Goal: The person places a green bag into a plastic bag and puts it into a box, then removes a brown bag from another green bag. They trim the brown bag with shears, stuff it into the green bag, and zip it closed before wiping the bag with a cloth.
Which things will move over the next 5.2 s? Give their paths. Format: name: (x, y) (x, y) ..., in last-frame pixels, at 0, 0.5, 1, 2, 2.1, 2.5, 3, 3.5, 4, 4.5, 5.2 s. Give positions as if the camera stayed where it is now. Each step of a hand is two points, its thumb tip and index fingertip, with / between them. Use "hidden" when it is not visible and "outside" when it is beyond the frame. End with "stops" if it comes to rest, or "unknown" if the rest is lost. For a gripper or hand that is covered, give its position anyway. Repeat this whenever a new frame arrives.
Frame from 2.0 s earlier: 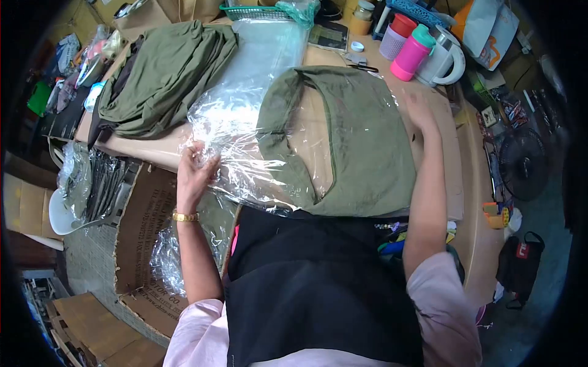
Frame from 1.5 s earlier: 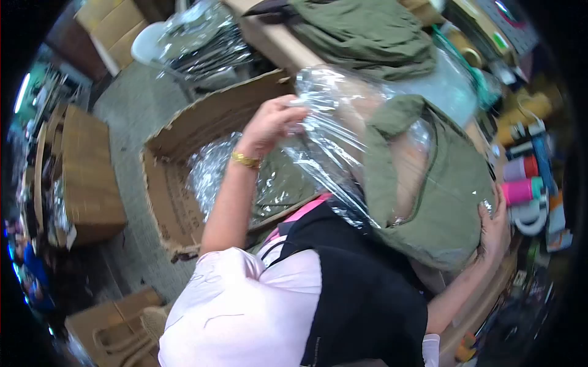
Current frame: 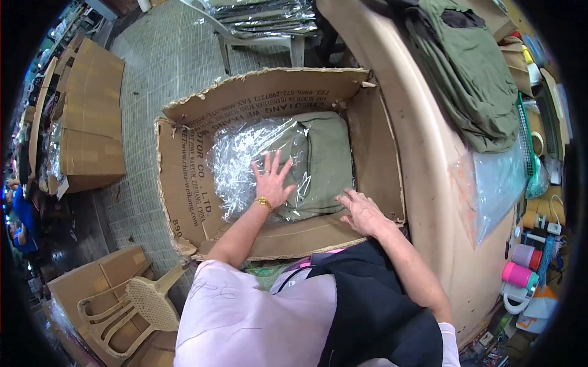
green bag in clear plastic wrap: (289, 167) (283, 168) (310, 172) stops
green bag with dark brown lining: (464, 69) (464, 69) (464, 69) (511, 89) (526, 116) (461, 242) (469, 262) (474, 265) (463, 264) (471, 269) (473, 266)
small black thread shears: hidden hidden hidden (506, 248) (513, 261) (473, 288) (457, 288) hidden hidden hidden hidden
left hand: (292, 184)/(292, 156) (252, 196)/(242, 168) (272, 153)/(274, 137) unknown
right hand: (345, 217)/(341, 199) (337, 215)/(332, 199) (342, 203)/(339, 189) (510, 253)/(511, 252) (517, 262)/(515, 259) (478, 294)/(484, 283) (460, 295)/(478, 280) (491, 299)/(497, 289) (500, 247)/(502, 241) (456, 292)/(471, 274) (468, 268)/(479, 249)

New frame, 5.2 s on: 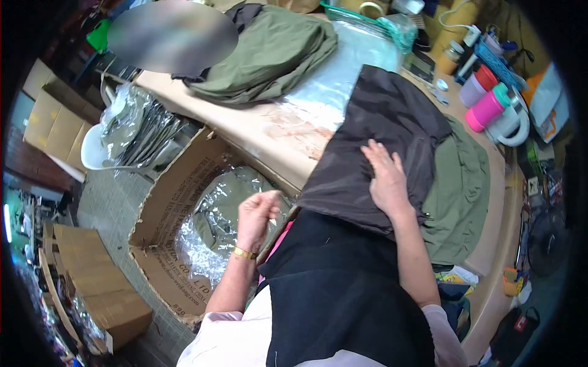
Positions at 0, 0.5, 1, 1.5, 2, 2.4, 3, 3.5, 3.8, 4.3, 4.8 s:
green bag with dark brown lining: (409, 161) (406, 162) (422, 163) (435, 166) (425, 168) (425, 173) (427, 177) (427, 197) (437, 200) (444, 211) (446, 214)
small black thread shears: hidden hidden (368, 190) (359, 201) (405, 189) (387, 176) (389, 199) (380, 114) (405, 135) (432, 149) (421, 171)
left hand: (272, 191)/(277, 192) (299, 189)/(306, 188) (310, 192)/(323, 195) (336, 192)/(345, 198) (247, 185)/(258, 191) (343, 180)/(331, 179) (282, 183)/(283, 177) (338, 211)/(336, 206) (350, 140)/(338, 114) (315, 132)/(310, 121) (394, 147)/(382, 126)
right hand: (380, 171)/(367, 147) (387, 169)/(374, 146) (369, 197)/(374, 178) (371, 204)/(373, 208) (395, 188)/(406, 169) (381, 174)/(391, 155) (387, 201)/(387, 182) (375, 117)/(380, 113) (390, 132)/(395, 127) (418, 142)/(425, 142) (407, 165)/(412, 158)

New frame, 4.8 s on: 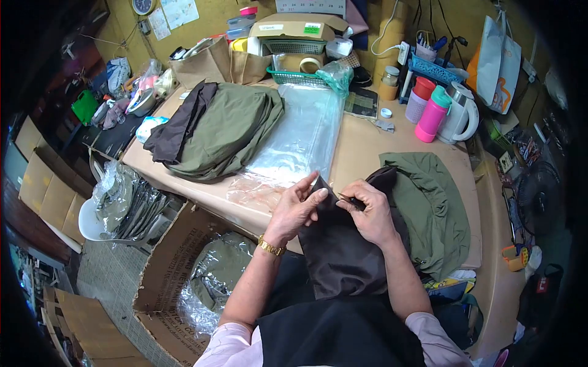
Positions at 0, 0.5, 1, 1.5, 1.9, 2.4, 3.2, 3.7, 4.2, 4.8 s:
small black thread shears: (354, 202) (352, 195) (349, 200) (348, 196) (347, 206) (329, 205) (326, 201) (332, 200) (328, 204) (331, 198)
left hand: (325, 190)/(319, 175) (304, 188)/(309, 189) (312, 195)/(317, 195) (313, 196)/(319, 195) (322, 205)/(322, 194) (308, 198)/(313, 203) (314, 198)/(313, 201) (305, 194)/(310, 200) (310, 197)/(313, 203) (316, 202)/(318, 203)
right hand: (341, 201)/(342, 194) (338, 201)/(344, 188) (340, 201)/(343, 195) (345, 204)/(352, 181) (338, 208)/(341, 197) (335, 212)/(336, 194) (333, 204)/(340, 209) (332, 204)/(340, 195) (331, 212)/(336, 199) (332, 208)/(344, 198)

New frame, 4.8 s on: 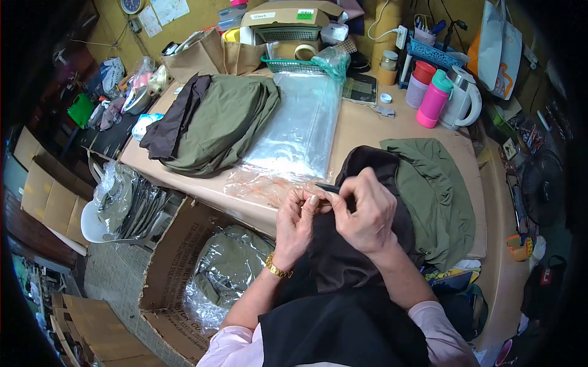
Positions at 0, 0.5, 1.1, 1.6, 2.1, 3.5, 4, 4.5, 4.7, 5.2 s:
green bag with dark brown lining: (399, 213) (392, 215) (393, 213) (389, 212) (388, 214) (387, 217) (383, 214) (380, 217) (381, 214) (385, 210)
small black thread shears: (330, 189) (348, 181) (342, 173) (318, 192) (327, 196) (352, 172) (384, 157) (380, 156) (373, 154) (315, 192)
left hand: (314, 194)/(317, 195) (303, 186)/(290, 169) (298, 185)/(306, 190) (301, 185)/(301, 191) (294, 185)/(299, 191) (295, 186)/(285, 169) (284, 186)/(275, 167) (302, 183)/(306, 189) (297, 184)/(302, 192) (299, 188)/(301, 196)
right hand: (331, 200)/(343, 189) (332, 181)/(340, 186) (338, 178)/(345, 161) (322, 198)/(323, 186) (326, 198)/(330, 185) (332, 167)/(340, 177) (367, 148)/(370, 162) (362, 151)/(366, 164) (354, 158)/(364, 145) (322, 196)/(323, 186)

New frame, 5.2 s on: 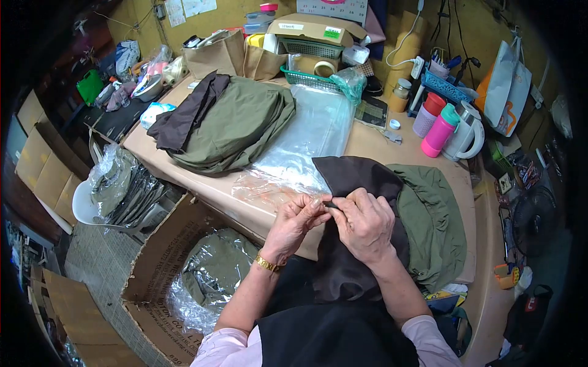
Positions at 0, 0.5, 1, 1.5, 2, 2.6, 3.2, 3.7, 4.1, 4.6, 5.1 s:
green bag with dark brown lining: (393, 228) (371, 231) (374, 226) (364, 221) (364, 221) (364, 222) (387, 226) (392, 225) (392, 216) (403, 220) (402, 220)
small black thread shears: (331, 205) (350, 195) (328, 207) (301, 221) (303, 225) (323, 193) (371, 172) (380, 165) (389, 151) (378, 200) (376, 202)
left hand: (315, 200)/(316, 207) (270, 211)/(270, 212) (287, 225)/(290, 230) (287, 222)/(290, 229) (291, 230)/(287, 230) (258, 215)/(251, 215) (261, 207)/(257, 211) (327, 228)/(317, 232) (289, 237)/(287, 231) (341, 228)/(333, 233) (335, 216)/(328, 202)
right hand: (336, 209)/(340, 200) (342, 192)/(349, 187) (347, 196)/(346, 187) (306, 224)/(306, 214) (307, 227)/(308, 220) (315, 204)/(323, 184) (367, 166)/(369, 174) (375, 160)/(378, 166) (384, 145)/(382, 151) (374, 202)/(375, 194) (372, 202)/(374, 195)

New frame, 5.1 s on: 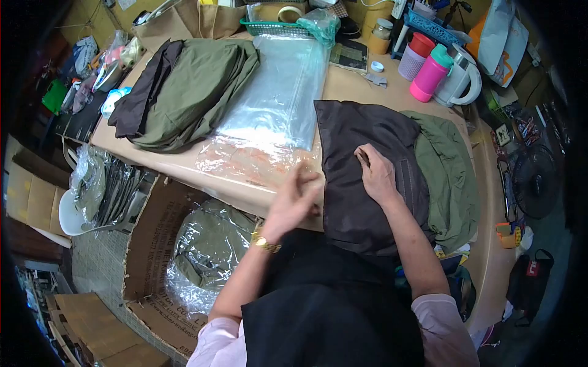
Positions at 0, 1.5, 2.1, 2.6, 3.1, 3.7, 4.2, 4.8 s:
green bag with dark brown lining: (397, 176) (378, 189) (383, 180) (371, 174) (292, 113) (324, 144) (324, 147) (322, 142)
small black thread shears: (364, 157) (377, 100) hidden hidden (424, 101) stops
left hand: (315, 179)/(306, 161) (207, 224)/(248, 206) (273, 243)/(288, 227) (220, 214)/(222, 191) (332, 256)/(369, 224) (350, 184)/(352, 177) (316, 167)/(312, 157) (324, 152)/(317, 141)
right hand: (360, 156)/(360, 148) (372, 106)/(374, 105) (375, 76)/(380, 73) (350, 71)/(344, 54) (461, 88)/(459, 102) (387, 215)/(388, 199) (398, 202)/(401, 191) (392, 197)/(392, 183)

